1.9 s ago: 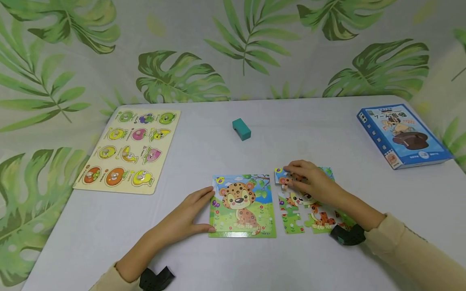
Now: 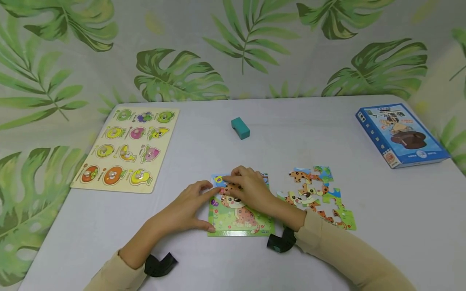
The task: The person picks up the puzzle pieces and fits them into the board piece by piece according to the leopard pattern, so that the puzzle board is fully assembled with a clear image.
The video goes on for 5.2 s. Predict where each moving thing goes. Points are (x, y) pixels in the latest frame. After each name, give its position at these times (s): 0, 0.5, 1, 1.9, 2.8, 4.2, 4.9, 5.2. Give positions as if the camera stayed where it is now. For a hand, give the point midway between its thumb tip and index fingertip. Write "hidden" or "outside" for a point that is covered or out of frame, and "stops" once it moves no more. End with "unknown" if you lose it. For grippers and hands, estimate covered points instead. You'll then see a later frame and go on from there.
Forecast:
puzzle piece with spotted leopard forehead: (303, 175) (303, 175) (303, 175) (302, 175) (298, 168) (237, 185) stops
left hand: (222, 207) (222, 207) (222, 207) (222, 207) (222, 207) (231, 201) stops
right hand: (228, 185) (233, 184) (296, 165) (309, 174) (305, 171) (244, 185) (253, 179) (296, 169)

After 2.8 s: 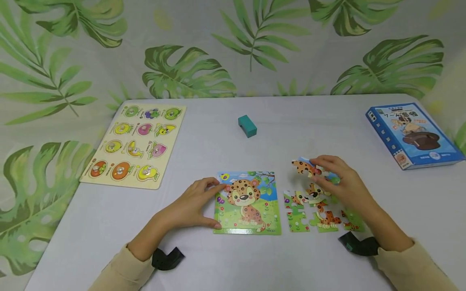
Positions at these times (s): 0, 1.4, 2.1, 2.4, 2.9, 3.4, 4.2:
puzzle piece with spotted leopard forehead: (306, 167) (243, 183) stops
left hand: (228, 204) (237, 199) stops
right hand: (313, 170) (250, 183) (260, 177) (304, 168) (337, 165) (337, 172) (335, 176)

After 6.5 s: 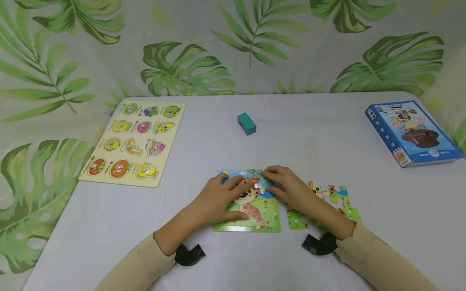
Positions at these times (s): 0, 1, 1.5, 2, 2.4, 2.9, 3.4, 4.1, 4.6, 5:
puzzle piece with purple flowers and leopard cheek: (294, 196) (294, 196) (294, 196) (294, 196) (294, 195) (295, 194) (274, 191) (233, 197) stops
left hand: (254, 199) (255, 199) (232, 193) (222, 197) (222, 199) unknown
right hand: (266, 180) (261, 185) (285, 174) (300, 188) (299, 194) (297, 195) (276, 193) (236, 199) stops

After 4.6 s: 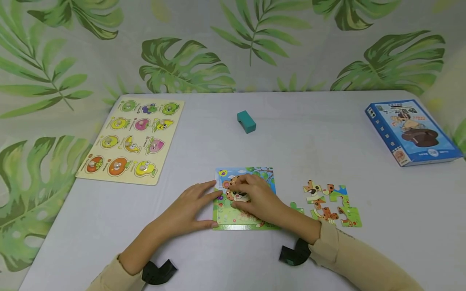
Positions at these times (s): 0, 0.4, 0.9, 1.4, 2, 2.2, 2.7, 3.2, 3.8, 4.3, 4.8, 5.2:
puzzle piece with leopard nose and mouth: (315, 191) (315, 191) (315, 191) (315, 191) (314, 191) (314, 190) (314, 187) (281, 189) (248, 195) stops
right hand: (233, 195) (236, 197) (292, 182) (318, 187) (316, 195) (315, 195) (315, 189) (283, 192) (251, 194) (246, 196) (251, 197) (291, 185)

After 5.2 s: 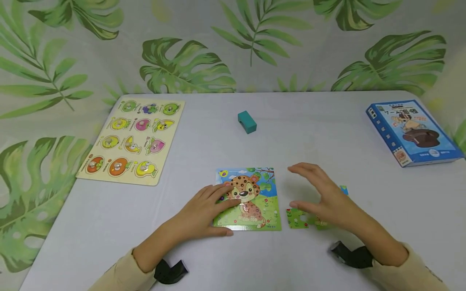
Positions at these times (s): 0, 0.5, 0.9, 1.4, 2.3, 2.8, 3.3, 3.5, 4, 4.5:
puzzle piece with leopard eye, sky and grass: (344, 190) (344, 190) (344, 190) (338, 192) (311, 190) (263, 196) stops
right hand: (292, 186) (338, 183) (335, 187) (333, 193) (308, 190) (263, 197) (259, 196) (259, 197) (266, 196) (297, 200)

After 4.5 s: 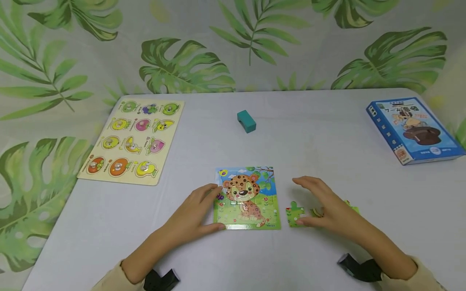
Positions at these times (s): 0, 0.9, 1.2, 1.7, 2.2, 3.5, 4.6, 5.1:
green grass corner puzzle piece: (296, 215) (296, 214) (297, 214) (281, 211) (239, 211) (227, 213) stops
left hand: (228, 205) (222, 209) (222, 209) (222, 210) (222, 210) (225, 221) stops
right hand: (296, 199) (296, 213) (298, 213) (284, 209) (241, 209) (232, 211) (323, 208) (324, 213)

